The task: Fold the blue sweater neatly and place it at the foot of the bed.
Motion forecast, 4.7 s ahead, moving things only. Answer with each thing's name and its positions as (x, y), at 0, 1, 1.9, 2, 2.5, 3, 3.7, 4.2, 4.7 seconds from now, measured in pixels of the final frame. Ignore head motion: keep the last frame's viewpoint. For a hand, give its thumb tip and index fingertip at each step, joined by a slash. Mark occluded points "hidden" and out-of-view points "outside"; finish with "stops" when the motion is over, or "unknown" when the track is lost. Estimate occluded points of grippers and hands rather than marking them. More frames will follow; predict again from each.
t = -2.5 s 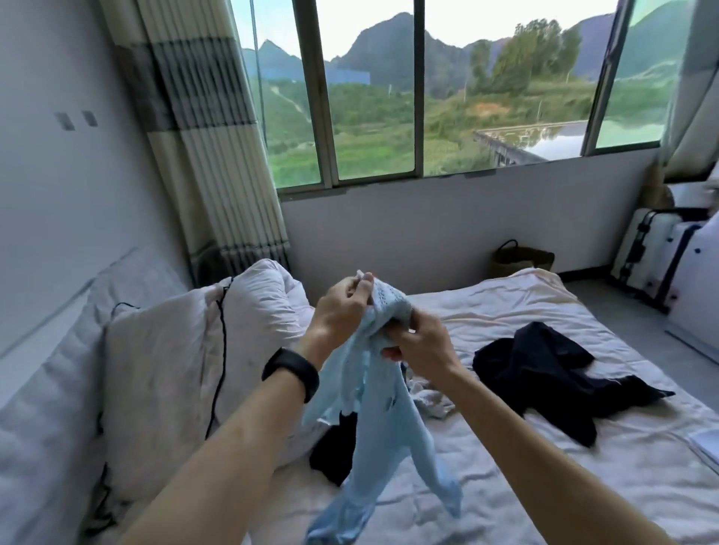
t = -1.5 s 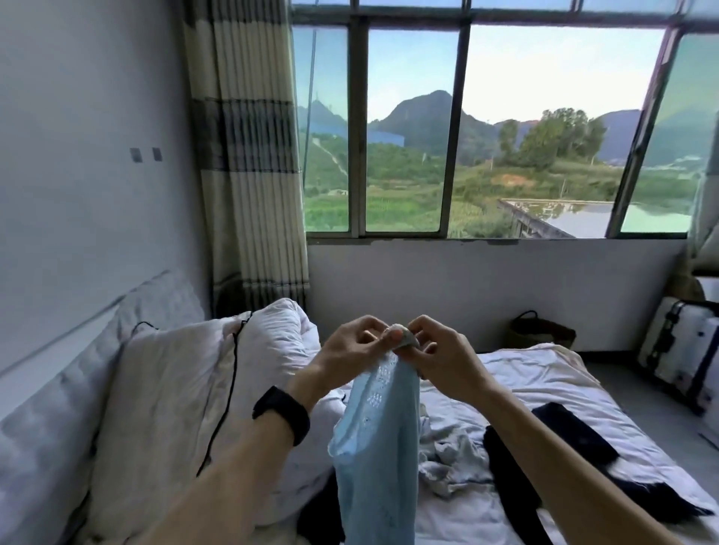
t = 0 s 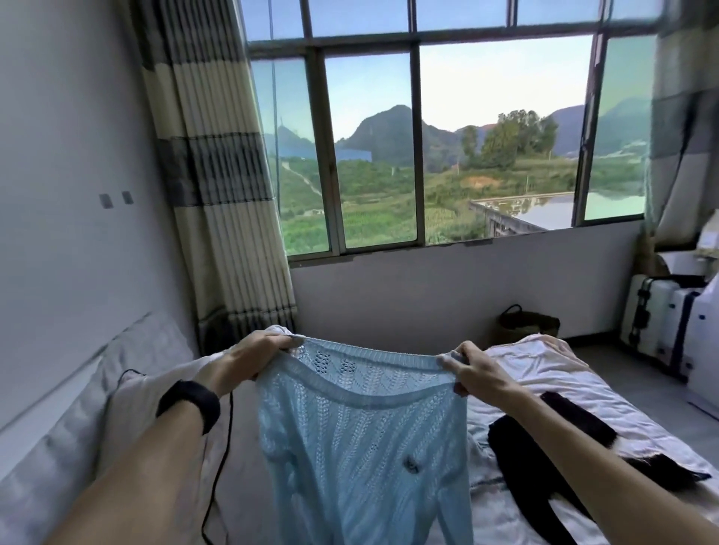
light blue knit sweater: (365, 472) outside outside outside outside outside outside outside outside
left hand: (311, 341)/(303, 352) (227, 480)/(198, 494) outside outside outside outside outside outside outside
right hand: (437, 361)/(456, 365) (433, 455)/(446, 433) outside outside outside (485, 521)/(491, 521) outside/(456, 542) outside outside

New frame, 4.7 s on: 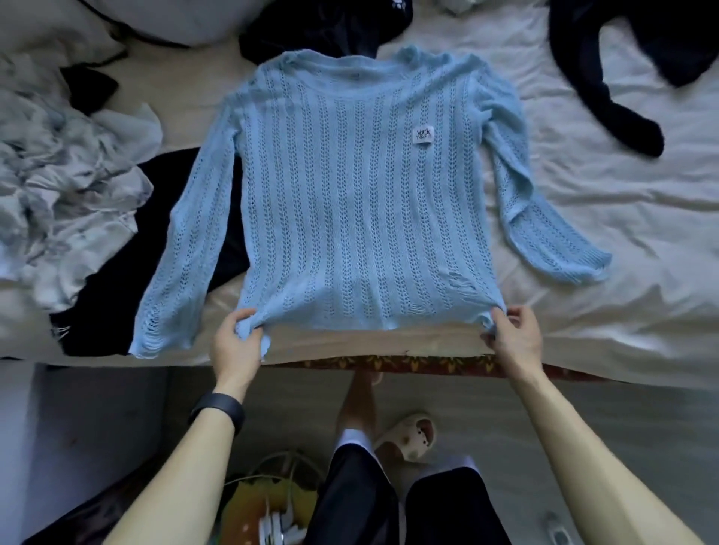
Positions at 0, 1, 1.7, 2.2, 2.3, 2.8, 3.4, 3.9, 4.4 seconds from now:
light blue knit sweater: (365, 202) (364, 228) (361, 211) (363, 197) (386, 179) (451, 147) (532, 106) (505, 119) (430, 146)
left hand: (258, 329)/(255, 312) (240, 344)/(234, 346) (362, 262)/(348, 230) (476, 190)/(473, 159) (484, 171)/(476, 149) (540, 126)/(530, 103) (617, 106)/(617, 81) (665, 130)/(657, 104) (510, 66)/(501, 101)
right hand: (493, 310)/(496, 316) (489, 358)/(504, 354) (424, 269)/(434, 242) (574, 212)/(585, 229) (657, 169)/(664, 184) outside outside outside (568, 131)/(563, 122)

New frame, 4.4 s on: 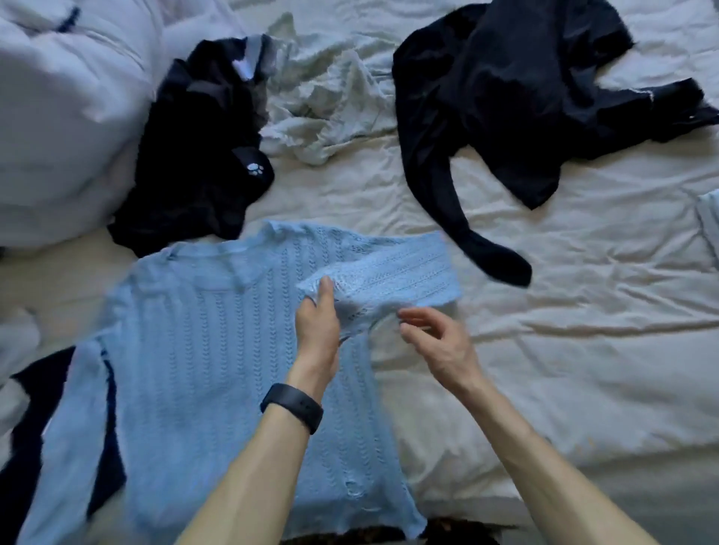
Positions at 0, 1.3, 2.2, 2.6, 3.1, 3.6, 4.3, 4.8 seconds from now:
light blue knit sweater: (247, 388) (229, 385) (239, 366) (250, 375) (236, 375) (163, 403) (2, 460) (75, 428)
left hand: (329, 271)/(339, 289) (308, 264)/(297, 252) (302, 283)/(296, 259) (215, 439)/(205, 406) (158, 489)/(135, 448) (38, 543)/outside outside outside
right hand: (395, 331)/(390, 319) (328, 315)/(332, 321) (328, 322)/(339, 333) (275, 315)/(291, 281) (180, 464)/(184, 424) (126, 454)/(143, 419) (24, 388)/(65, 372) (5, 399)/(39, 362)

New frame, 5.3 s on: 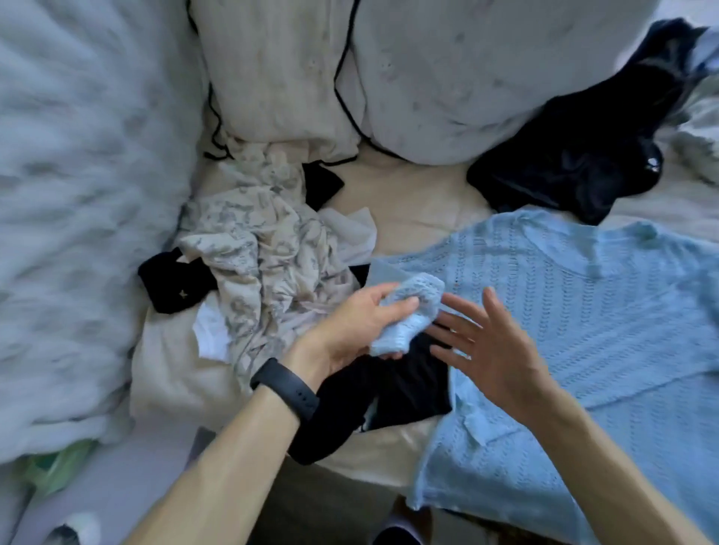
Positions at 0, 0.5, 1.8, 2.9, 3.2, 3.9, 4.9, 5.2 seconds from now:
light blue knit sweater: (590, 371) (627, 393) (610, 387) (551, 347) (564, 348) (584, 356) (581, 382) (604, 413)
left hand: (415, 300)/(425, 299) (599, 402)/(582, 367) (526, 377)/(528, 336) (456, 297)/(452, 296) (460, 302)/(444, 302) (542, 310)/(532, 265) (452, 487)/(422, 478) (467, 512)/(458, 495)
right hand: (474, 291)/(433, 301) outside outside (456, 230)/(464, 227) (481, 215)/(486, 212) (594, 391)/(629, 366) outside outside

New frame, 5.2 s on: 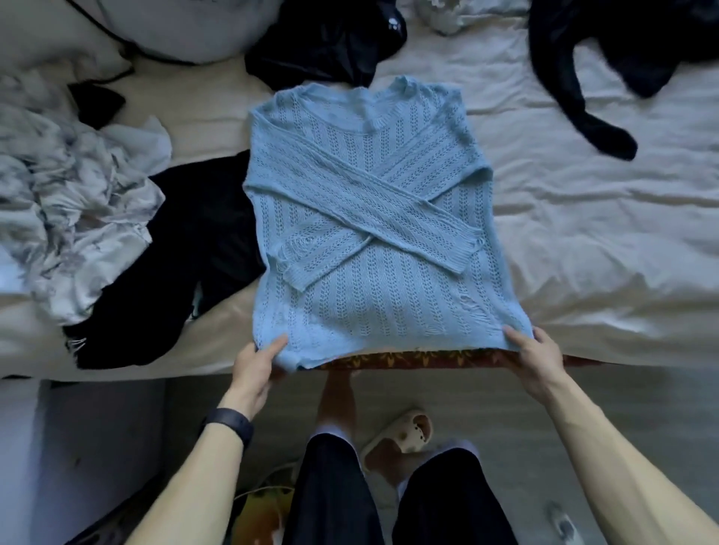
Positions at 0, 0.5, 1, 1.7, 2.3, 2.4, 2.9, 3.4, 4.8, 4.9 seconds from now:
light blue knit sweater: (376, 225) (394, 259) (411, 343) (389, 246) (383, 224) (382, 228) (384, 218) (389, 212) (380, 210) (376, 215)
left hand: (286, 340)/(283, 335) (234, 382)/(224, 374) (257, 481)/(245, 470) (232, 260)/(233, 257) (303, 181)/(292, 158) (313, 175)/(301, 162) (299, 159)/(284, 159) (284, 182)/(262, 180) (354, 238)/(344, 210) (399, 270)/(391, 238)
right hand: (501, 330)/(505, 326) (596, 367)/(612, 352) (620, 479)/(612, 450) (560, 239)/(558, 227) (455, 157)/(465, 143) (439, 153)/(445, 140) (474, 140)/(488, 142) (515, 143)/(518, 149) (471, 185)/(505, 172) (492, 207)/(520, 225)

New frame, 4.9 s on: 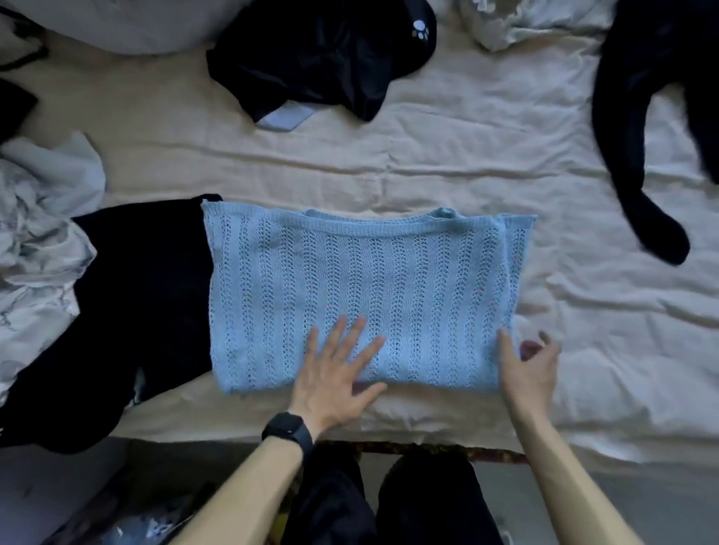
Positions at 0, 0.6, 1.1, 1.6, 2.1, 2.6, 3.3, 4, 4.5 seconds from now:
light blue knit sweater: (362, 300) (370, 305) (420, 324) (429, 315) (563, 333) (444, 317) (416, 299) (414, 320) (418, 321)
left hand: (379, 385)/(376, 335) (454, 406)/(472, 356) (542, 391)/(519, 369) (559, 394)/(552, 372) outside/(717, 410) (386, 383)/(386, 385) (362, 366)/(344, 358) (358, 361)/(346, 358) (393, 251)/(373, 234)
right hand: (501, 331)/(529, 335) (509, 385)/(514, 388) (552, 323)/(541, 335) (529, 281)/(532, 264) (697, 296)/(698, 272) (420, 265)/(422, 237) (380, 287)/(385, 268) (459, 388)/(473, 394) (484, 260)/(494, 266)

